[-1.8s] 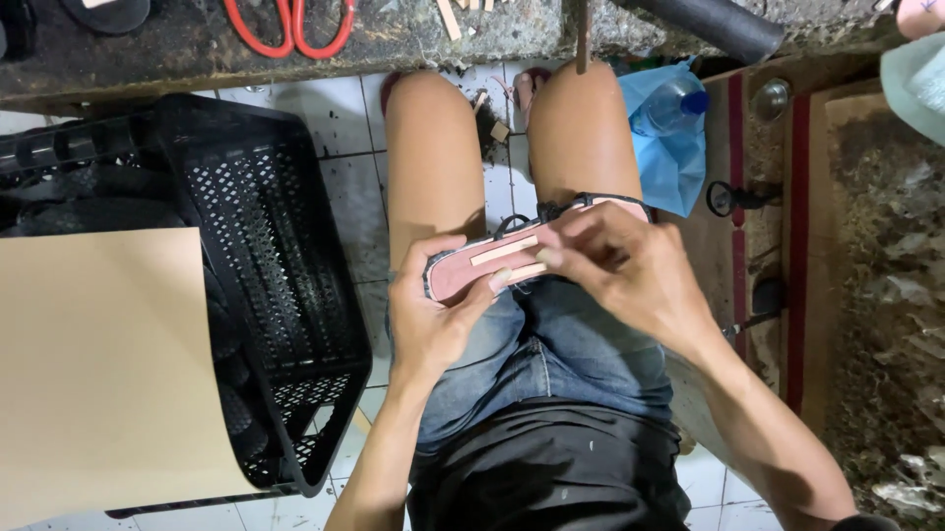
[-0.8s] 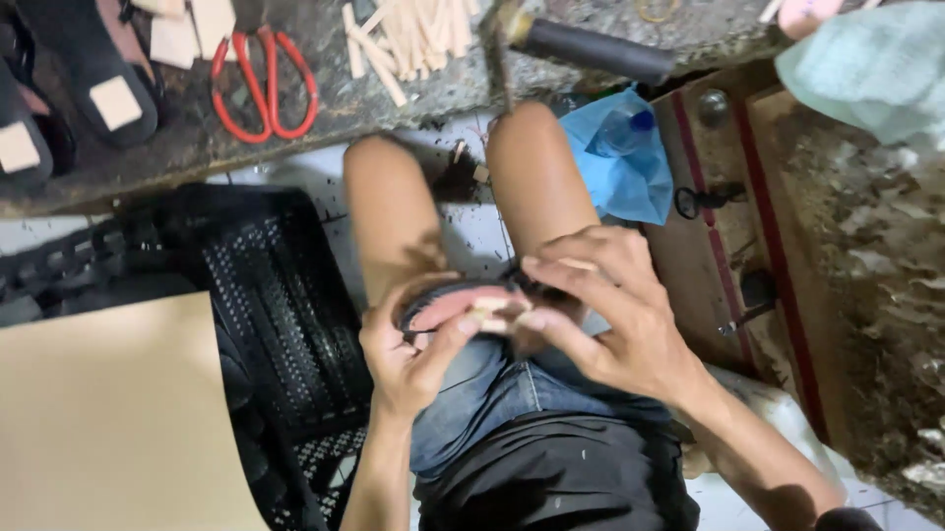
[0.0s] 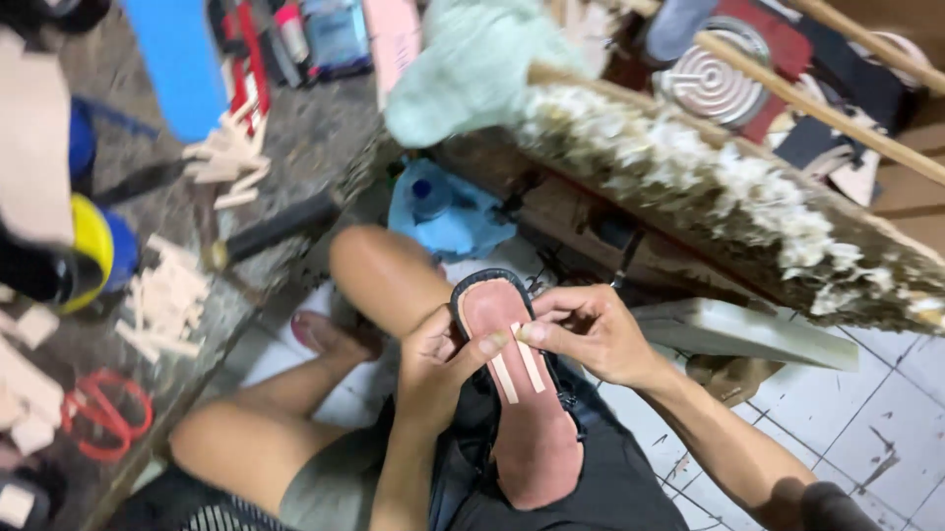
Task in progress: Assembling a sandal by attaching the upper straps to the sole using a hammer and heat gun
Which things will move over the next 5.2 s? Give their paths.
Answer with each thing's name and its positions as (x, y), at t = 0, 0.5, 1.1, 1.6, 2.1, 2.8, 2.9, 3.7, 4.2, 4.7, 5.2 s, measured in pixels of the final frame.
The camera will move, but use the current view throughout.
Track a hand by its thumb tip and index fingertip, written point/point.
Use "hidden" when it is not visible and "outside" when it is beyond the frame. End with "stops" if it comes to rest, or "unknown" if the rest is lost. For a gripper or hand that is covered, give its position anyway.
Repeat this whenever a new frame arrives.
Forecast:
sandal upper with pink insole board and black straps: (520, 386) (645, 247) (618, 270) (435, 423) (377, 483) outside outside outside outside outside (351, 517)
black rubber sole with block heel: (679, 24) outside (749, 9) (522, 375) (481, 427) (429, 520) (430, 522) outside outside outside outside
left hand: (501, 334)/(491, 325) (640, 187)/(620, 185) (610, 206)/(584, 209) (398, 371)/(388, 357) (336, 447)/(301, 408) outside/(321, 473) outside/(321, 476) outside/(306, 490) outside/(271, 506) outside/(271, 527) outside
right hand: (523, 331)/(527, 338) (730, 28)/outside (773, 8)/outside (510, 351)/(511, 329) (470, 407)/(447, 345) (438, 494)/(401, 437) (439, 493)/(402, 439) (427, 501)/(392, 444) (432, 513)/(391, 452) (419, 529)/(381, 484) outside/(362, 529)

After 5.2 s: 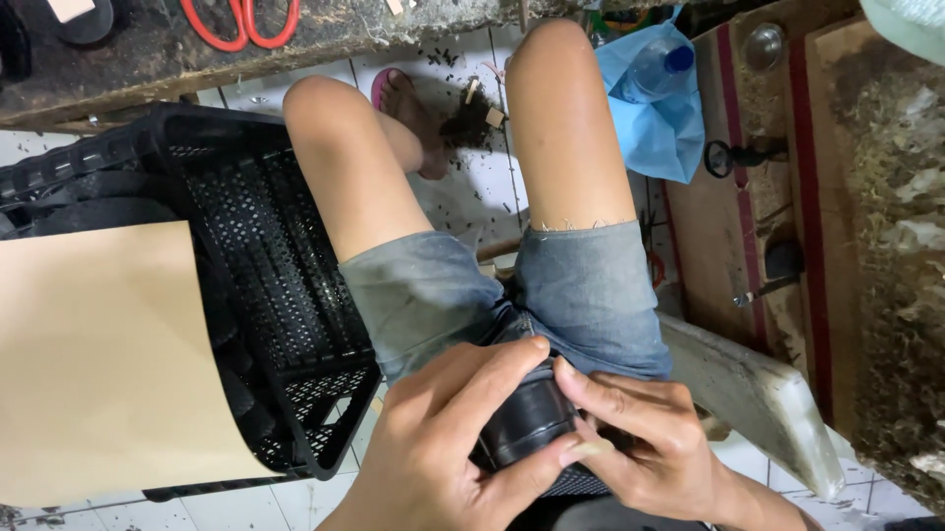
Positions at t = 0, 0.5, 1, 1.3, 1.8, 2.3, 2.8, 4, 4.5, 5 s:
sandal upper with pink insole board and black straps: (531, 335) (563, 276) (574, 294) (576, 292) (580, 289) (582, 310) (570, 314) (576, 343) (581, 344) (583, 348)
black rubber sole with block heel: (532, 420) (590, 331) (596, 341) (594, 332) (600, 327) (615, 334) (606, 336) (580, 399) (585, 396) (587, 400)
left hand: (575, 436)/(535, 344) (486, 370)/(451, 315) (562, 370)/(542, 339) (564, 363)/(551, 353) (567, 359)/(550, 351) (586, 381)/(541, 374) (583, 365)/(561, 342) (533, 374)/(522, 388) (545, 372)/(525, 396) (549, 376)/(535, 401)
right hand: (566, 426)/(565, 361) (686, 374)/(673, 258) (625, 380)/(637, 316) (607, 330)/(632, 322) (603, 324)/(621, 317) (653, 317)/(659, 280) (635, 330)/(634, 307) (651, 365)/(659, 373) (647, 369)/(663, 381) (645, 371)/(668, 388)

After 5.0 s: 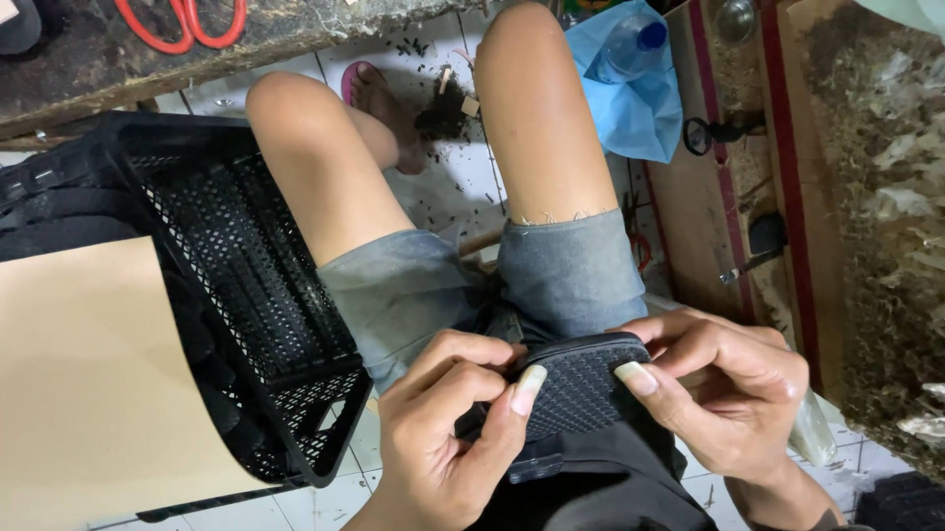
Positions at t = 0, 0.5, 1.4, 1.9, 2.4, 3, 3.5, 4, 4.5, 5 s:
sandal upper with pink insole board and black straps: (561, 347) (564, 339) (504, 397) (485, 370) (503, 387) (454, 349) hidden hidden hidden (455, 358)
black rubber sole with block heel: (569, 401) (571, 397) (570, 401) (558, 382) (571, 364) (525, 365) (489, 354) (465, 348) (467, 351) (498, 337)
left hand: (524, 381)/(513, 407) (525, 376)/(514, 403) (552, 404)/(547, 343) (537, 356)/(553, 329) (544, 379)/(549, 337) (497, 331)/(505, 341) (460, 320)/(457, 316) (428, 300)/(429, 306) (443, 307)/(438, 291) (432, 333)/(435, 323)
right hand: (628, 365)/(652, 381) (621, 357)/(655, 381) (638, 360)/(632, 324) (635, 311)/(623, 288) (642, 289)/(632, 262) (590, 295)/(579, 272) (521, 305)/(529, 294) (478, 367)/(506, 338) (483, 337)/(516, 345) (540, 297)/(539, 320)

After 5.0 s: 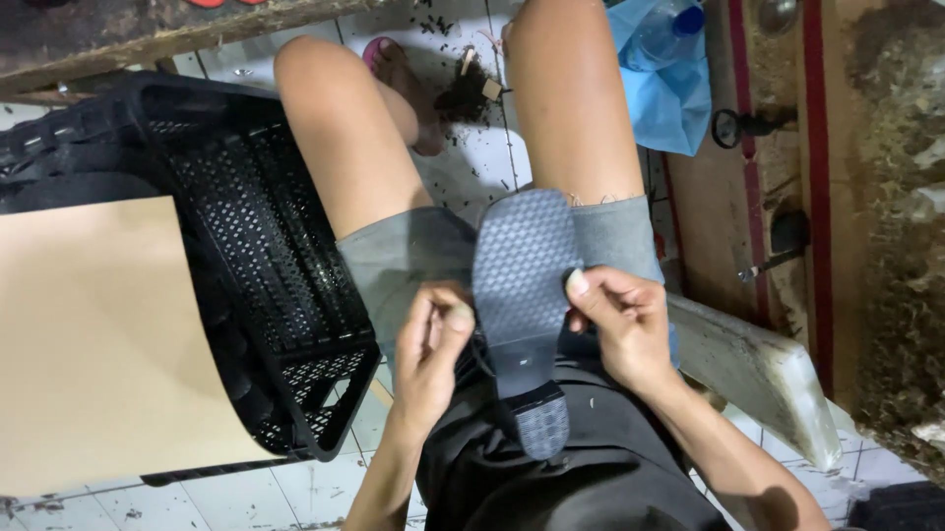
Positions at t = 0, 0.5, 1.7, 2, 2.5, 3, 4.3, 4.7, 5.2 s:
sandal upper with pink insole board and black straps: (480, 336) hidden (484, 312) (571, 326) (586, 312) (602, 297) (579, 306) (503, 234) (610, 226)
black rubber sole with block heel: (524, 317) (506, 312) (537, 291) (528, 290) (543, 292) (565, 254) (495, 253) (600, 222) (697, 196)
left hand: (458, 310)/(460, 301) (484, 317)/(477, 329) (525, 347)/(508, 324) (506, 338)/(505, 341) (518, 341)/(514, 313) (560, 395)/(553, 347) (538, 409)/(520, 372) (583, 415)/(550, 320) (616, 375)/(540, 302)
right hand: (569, 279)/(566, 303) (528, 332)/(552, 299) (574, 289)/(578, 273) (529, 371)/(580, 264) (572, 312)/(587, 278) (632, 307)/(645, 248) (551, 432)/(587, 320) (605, 387)/(606, 313) (636, 368)/(630, 299)

